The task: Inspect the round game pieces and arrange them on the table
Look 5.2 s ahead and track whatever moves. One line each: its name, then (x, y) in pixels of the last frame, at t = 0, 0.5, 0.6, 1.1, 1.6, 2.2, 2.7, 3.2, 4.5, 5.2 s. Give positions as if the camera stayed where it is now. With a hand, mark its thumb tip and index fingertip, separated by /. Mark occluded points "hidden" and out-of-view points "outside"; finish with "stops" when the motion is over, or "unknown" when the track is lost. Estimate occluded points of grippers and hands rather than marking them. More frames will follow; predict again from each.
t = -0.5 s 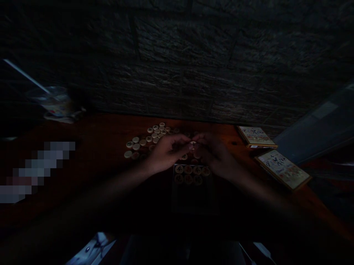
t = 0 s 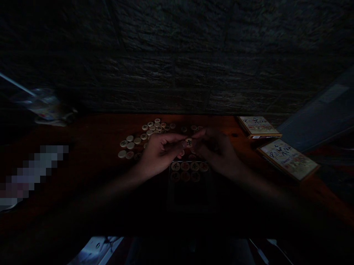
left hand: (189, 144)/(193, 143) (193, 150)/(197, 138) (193, 148)/(196, 137) (189, 144)/(196, 138) (193, 145)/(193, 140) (191, 146)/(193, 138) (191, 148)/(193, 134) (193, 150)/(196, 138) (192, 144)/(194, 137) (194, 152)/(198, 139)
right hand: (193, 143)/(192, 142) (188, 143)/(194, 146) (190, 141)/(192, 145) (192, 142)/(192, 144) (190, 145)/(191, 147) (190, 144)/(191, 148) (191, 144)/(189, 141) (188, 144)/(191, 146) (192, 141)/(189, 146) (188, 148)/(191, 147)

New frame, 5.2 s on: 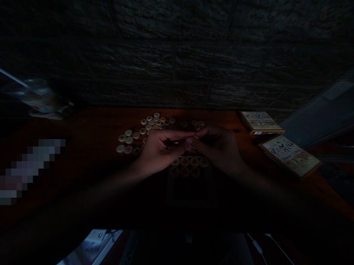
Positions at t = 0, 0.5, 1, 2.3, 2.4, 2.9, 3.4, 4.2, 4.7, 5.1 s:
left hand: (194, 147)/(198, 134) (191, 140)/(192, 131) (193, 145)/(196, 132) (193, 143)/(192, 128) (193, 142)/(191, 128) (191, 135)/(193, 130) (195, 148)/(197, 133) (191, 139)/(194, 131) (190, 134)/(191, 126) (190, 136)/(190, 127)
right hand: (188, 143)/(191, 142) (190, 139)/(184, 137) (188, 141)/(189, 139) (187, 144)/(185, 134) (187, 142)/(184, 133) (189, 137)/(185, 137) (189, 140)/(190, 141) (187, 143)/(190, 139) (189, 138)/(187, 135) (193, 134)/(191, 131)

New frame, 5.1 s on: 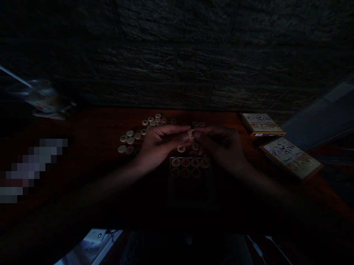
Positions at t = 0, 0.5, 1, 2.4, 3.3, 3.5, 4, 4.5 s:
left hand: (191, 137)/(191, 128) (191, 139)/(190, 130) (193, 138)/(195, 136) (194, 142)/(194, 140) (194, 141)/(196, 142) (194, 145)/(195, 139) (193, 142)/(194, 142) (193, 141)/(195, 142)
right hand: (194, 136)/(192, 133) (189, 146)/(190, 133) stops

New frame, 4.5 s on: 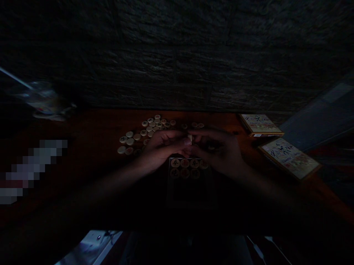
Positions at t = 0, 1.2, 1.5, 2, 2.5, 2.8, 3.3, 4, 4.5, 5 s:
left hand: (192, 141)/(194, 142) (193, 143)/(194, 144) (193, 144)/(194, 141) (193, 143)/(194, 141) (193, 143)/(194, 142) (192, 140)/(195, 141) (194, 144)/(195, 138) (193, 145)/(193, 133) (192, 139)/(192, 131) (194, 147)/(195, 133)
right hand: (189, 149)/(187, 133) (188, 149)/(188, 133) (188, 149)/(188, 134) (188, 149)/(187, 136) (189, 149)/(188, 134) (189, 148)/(189, 134) (188, 149)/(188, 136) (193, 144)/(189, 136) (191, 143)/(192, 137) (189, 142)/(188, 140)

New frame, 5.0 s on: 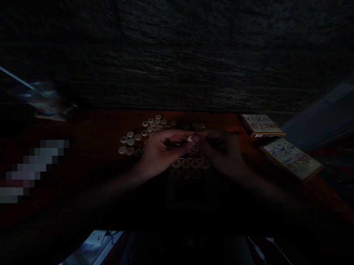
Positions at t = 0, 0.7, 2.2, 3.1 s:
left hand: (196, 147)/(196, 134) (192, 140)/(194, 133) (191, 133)/(189, 134) (191, 136)/(195, 133)

